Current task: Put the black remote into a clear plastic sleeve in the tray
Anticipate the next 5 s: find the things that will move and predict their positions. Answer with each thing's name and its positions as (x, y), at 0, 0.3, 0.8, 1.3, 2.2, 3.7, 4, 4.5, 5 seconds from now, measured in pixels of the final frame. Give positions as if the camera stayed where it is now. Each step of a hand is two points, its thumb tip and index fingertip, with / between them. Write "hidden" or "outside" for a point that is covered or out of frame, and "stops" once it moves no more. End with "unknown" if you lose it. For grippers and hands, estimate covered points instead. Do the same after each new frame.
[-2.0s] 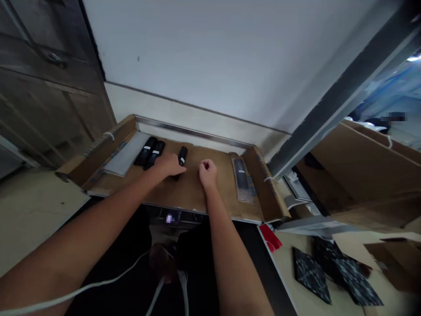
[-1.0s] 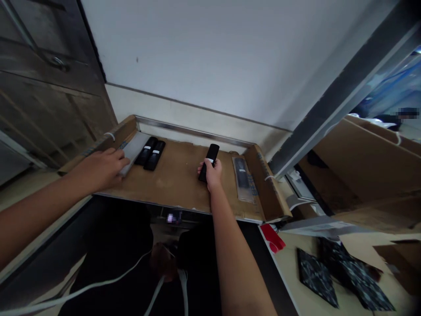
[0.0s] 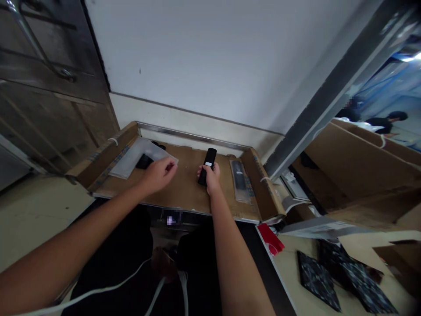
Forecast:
black remote with white label: (208, 166) (203, 172) (198, 174) (203, 175) (204, 175) (198, 187) stops
clear plastic sleeve: (159, 154) (167, 153) (165, 155) (177, 157) (182, 156) (178, 152) (174, 152) (175, 155) (184, 157)
left hand: (176, 166)/(174, 169) (189, 161)/(189, 164) (187, 162)/(186, 164) (194, 171)/(192, 174) (190, 167)/(189, 169) (191, 169)/(192, 171) (190, 168)/(190, 170) (191, 169)/(192, 168) (186, 171)/(188, 167)
right hand: (204, 165)/(209, 164) (200, 174)/(202, 169) (195, 176)/(197, 172) (197, 173)/(202, 171) (197, 172)/(203, 171) (191, 182)/(199, 166) (189, 184)/(192, 168) (188, 185)/(196, 167) (191, 183)/(195, 171)

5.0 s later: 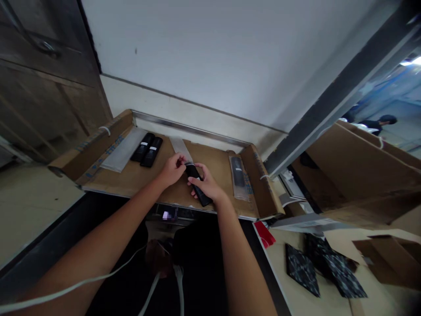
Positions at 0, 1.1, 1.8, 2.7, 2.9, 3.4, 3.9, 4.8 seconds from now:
black remote with white label: (198, 183) (198, 181) (196, 179) (194, 176) (194, 174) (194, 170) (193, 167) (192, 159)
clear plastic sleeve: (182, 151) (190, 154) stops
left hand: (184, 166)/(186, 162) (189, 173)/(191, 175) (189, 176)/(190, 177) (187, 174)/(189, 175) stops
right hand: (190, 179)/(194, 166) (193, 170)/(204, 171) (197, 169)/(201, 172) (190, 197)/(200, 174) (191, 197)/(198, 173) (189, 190)/(199, 175) (192, 185)/(198, 174) (192, 176)/(195, 169)

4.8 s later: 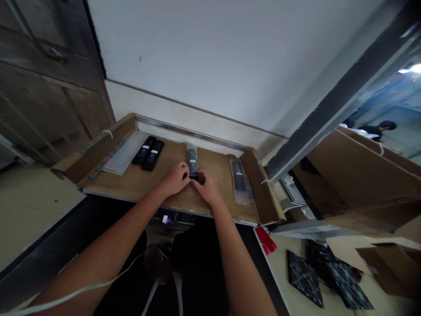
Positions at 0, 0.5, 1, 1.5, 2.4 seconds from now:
black remote with white label: (193, 163) (192, 162) (190, 161) (196, 171) (213, 172)
clear plastic sleeve: (193, 161) (192, 162) (191, 166) (199, 177) (213, 176)
left hand: (188, 177)/(188, 178) (191, 183)/(191, 185) (191, 187)/(192, 188) (187, 174)/(186, 176) (187, 173)/(186, 175)
right hand: (193, 180)/(196, 173) (198, 178)/(201, 177) (201, 180)/(201, 183) (218, 199)/(215, 195) (213, 176)/(215, 171)

